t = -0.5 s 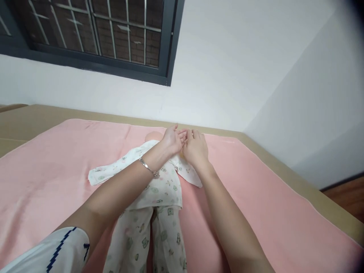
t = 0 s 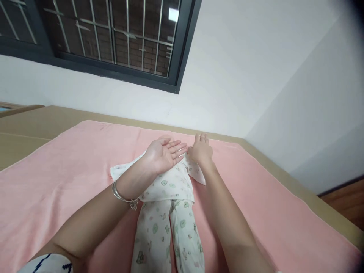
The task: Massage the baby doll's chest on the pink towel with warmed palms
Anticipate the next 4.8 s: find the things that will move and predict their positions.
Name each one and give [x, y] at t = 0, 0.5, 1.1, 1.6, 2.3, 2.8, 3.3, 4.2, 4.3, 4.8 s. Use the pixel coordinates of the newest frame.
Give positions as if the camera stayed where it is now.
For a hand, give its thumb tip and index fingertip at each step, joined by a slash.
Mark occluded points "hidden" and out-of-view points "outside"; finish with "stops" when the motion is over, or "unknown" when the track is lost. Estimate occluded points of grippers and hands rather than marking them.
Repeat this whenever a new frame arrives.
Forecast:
left hand: [172, 139]/[180, 140] [164, 134]/[175, 134] [161, 135]/[168, 130] [203, 197]/[193, 151] [159, 131]/[162, 123] [162, 151]/[166, 145] [162, 155]/[167, 149] [167, 155]/[165, 149] stops
right hand: [193, 146]/[198, 134] [189, 141]/[192, 128] [154, 203]/[163, 148] [213, 193]/[198, 144] [178, 172]/[176, 145] [169, 158]/[163, 152] [168, 157]/[163, 150] [171, 154]/[171, 150] [172, 154]/[171, 149] [172, 159]/[169, 155]

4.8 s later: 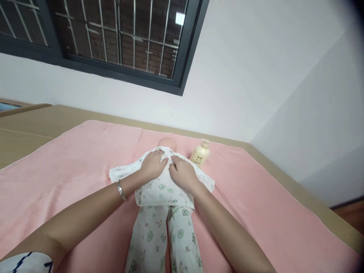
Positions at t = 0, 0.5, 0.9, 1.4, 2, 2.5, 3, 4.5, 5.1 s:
right hand: [172, 162]/[169, 158] [171, 161]/[169, 156] [172, 158]/[172, 153] [171, 159]/[171, 151] stops

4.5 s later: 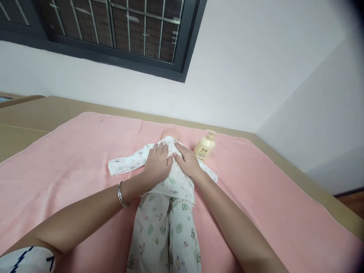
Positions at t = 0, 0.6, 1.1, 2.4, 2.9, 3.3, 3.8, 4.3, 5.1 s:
left hand: [170, 155]/[166, 144] [170, 156]/[167, 146] [168, 148]/[170, 147] [167, 150]/[166, 146] [166, 149]/[167, 145] [162, 148]/[164, 143] [163, 147]/[164, 143] [190, 120]/[196, 128] [172, 145]/[186, 149]
right hand: [173, 152]/[173, 143] [174, 152]/[173, 143] [173, 156]/[172, 147] [172, 153]/[171, 147] [170, 156]/[169, 147] [171, 152]/[171, 142] [171, 153]/[172, 142] [214, 140]/[213, 126] [184, 144]/[185, 136]

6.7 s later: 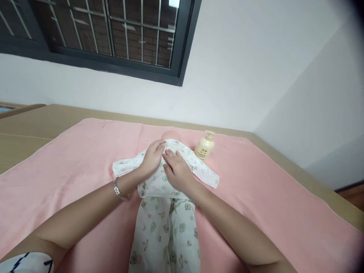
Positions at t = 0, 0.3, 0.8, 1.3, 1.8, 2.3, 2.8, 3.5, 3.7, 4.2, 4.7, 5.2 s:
left hand: [164, 141]/[168, 139] [165, 150]/[169, 147] [166, 151]/[169, 147] [166, 152]/[169, 146] [168, 151]/[165, 145] [167, 148]/[170, 151] [169, 153]/[172, 151] [170, 154]/[169, 150] [168, 152]/[167, 151] [168, 151]/[170, 152] [168, 151]/[169, 154] [167, 151]/[169, 147]
right hand: [166, 164]/[160, 154] [171, 155]/[172, 147] [175, 153]/[178, 146] [171, 156]/[167, 148] [171, 159]/[174, 151] [172, 158]/[173, 151] [174, 157]/[172, 150] [174, 155]/[172, 150] [174, 159]/[170, 154] [174, 157]/[171, 151] [174, 155]/[173, 147] [172, 152]/[173, 145]

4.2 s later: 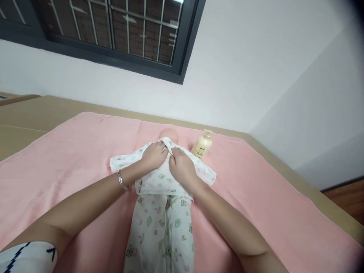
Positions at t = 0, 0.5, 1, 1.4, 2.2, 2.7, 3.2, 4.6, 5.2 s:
left hand: [167, 148]/[168, 149] [167, 148]/[168, 151] [166, 148]/[167, 144] [167, 153]/[169, 146] [167, 149]/[167, 149] [168, 152]/[170, 151] [168, 150]/[168, 143] [168, 155]/[169, 147] [164, 150]/[166, 145]

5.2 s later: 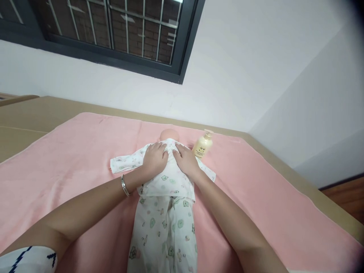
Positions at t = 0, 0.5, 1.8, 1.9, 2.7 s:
left hand: [165, 151]/[167, 145] [164, 150]/[163, 144] [190, 122]/[195, 128] [188, 119]/[194, 127] [169, 125]/[183, 130]
right hand: [175, 149]/[173, 144] [169, 152]/[167, 144] [209, 140]/[208, 127] [208, 141]/[206, 128] [200, 134]/[198, 133]

